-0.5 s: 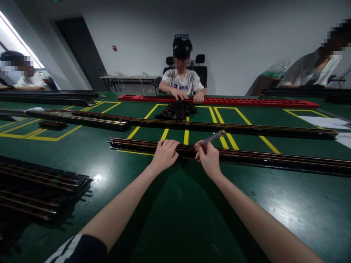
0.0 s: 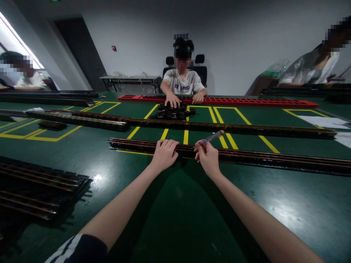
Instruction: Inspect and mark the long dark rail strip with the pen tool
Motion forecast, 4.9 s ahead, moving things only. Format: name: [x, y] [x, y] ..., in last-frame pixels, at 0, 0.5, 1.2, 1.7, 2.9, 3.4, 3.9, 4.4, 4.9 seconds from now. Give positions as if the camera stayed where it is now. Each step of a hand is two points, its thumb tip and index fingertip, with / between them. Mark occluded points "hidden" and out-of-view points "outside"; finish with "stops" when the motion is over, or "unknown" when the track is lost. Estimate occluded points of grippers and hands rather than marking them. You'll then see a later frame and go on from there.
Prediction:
long dark rail strip with copper lines: [234, 156] [231, 156] [231, 156] [230, 156] [228, 155] stops

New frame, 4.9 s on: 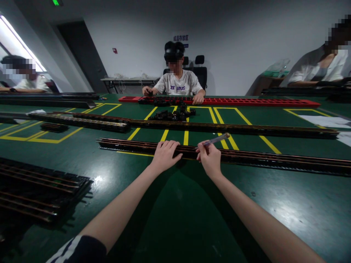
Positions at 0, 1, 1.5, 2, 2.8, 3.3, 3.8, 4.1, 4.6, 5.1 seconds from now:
left hand: [181, 153]/[180, 145] [180, 151]/[180, 145] [176, 151]/[181, 145] [174, 151]/[181, 145] [173, 151]/[181, 145] [181, 153]/[183, 144] [182, 152]/[182, 146] [180, 152]/[181, 146] [177, 151]/[181, 145] [176, 151]/[181, 146]

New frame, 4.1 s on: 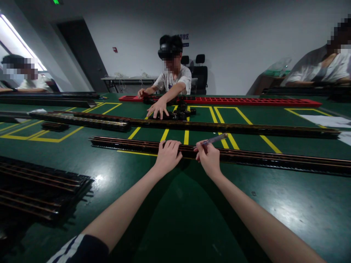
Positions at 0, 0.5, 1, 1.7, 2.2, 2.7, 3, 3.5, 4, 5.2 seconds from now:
long dark rail strip with copper lines: [222, 155] [221, 155] [220, 155] [218, 154] [218, 154] [218, 155] [218, 155] [217, 154] [216, 154] [214, 154]
left hand: [180, 151]/[181, 145] [177, 150]/[181, 144] [176, 150]/[181, 145] [173, 151]/[182, 145] [178, 152]/[183, 144] [181, 152]/[183, 145] [181, 151]/[183, 145] [179, 150]/[182, 145] [177, 150]/[181, 145] [174, 150]/[181, 145]

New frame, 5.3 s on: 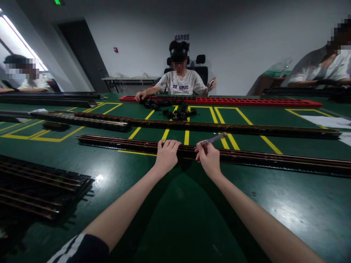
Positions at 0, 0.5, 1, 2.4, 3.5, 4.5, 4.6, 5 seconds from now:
long dark rail strip with copper lines: [214, 154] [214, 154] [214, 154] [212, 154] [209, 155] stops
left hand: [173, 150]/[181, 145] [181, 152]/[182, 145] [182, 151]/[182, 145] [177, 150]/[182, 145] [176, 151]/[183, 145] [180, 150]/[182, 146] [180, 150]/[182, 145] [177, 150]/[182, 145]

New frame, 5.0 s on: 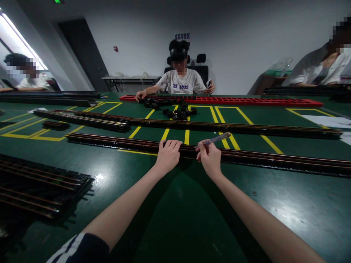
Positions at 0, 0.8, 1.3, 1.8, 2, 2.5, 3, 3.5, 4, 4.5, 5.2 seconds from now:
long dark rail strip with copper lines: [207, 153] [207, 153] [205, 153] [205, 153] [205, 154] [205, 154] [204, 153] [202, 153] stops

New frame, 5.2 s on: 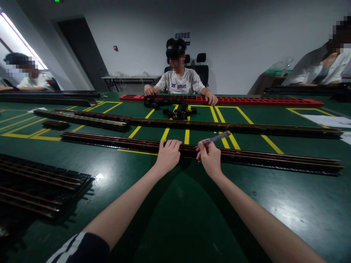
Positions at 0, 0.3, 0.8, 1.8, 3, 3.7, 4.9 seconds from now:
long dark rail strip with copper lines: [200, 152] [198, 152] [195, 152] [195, 152] [193, 151] [193, 151] [187, 150]

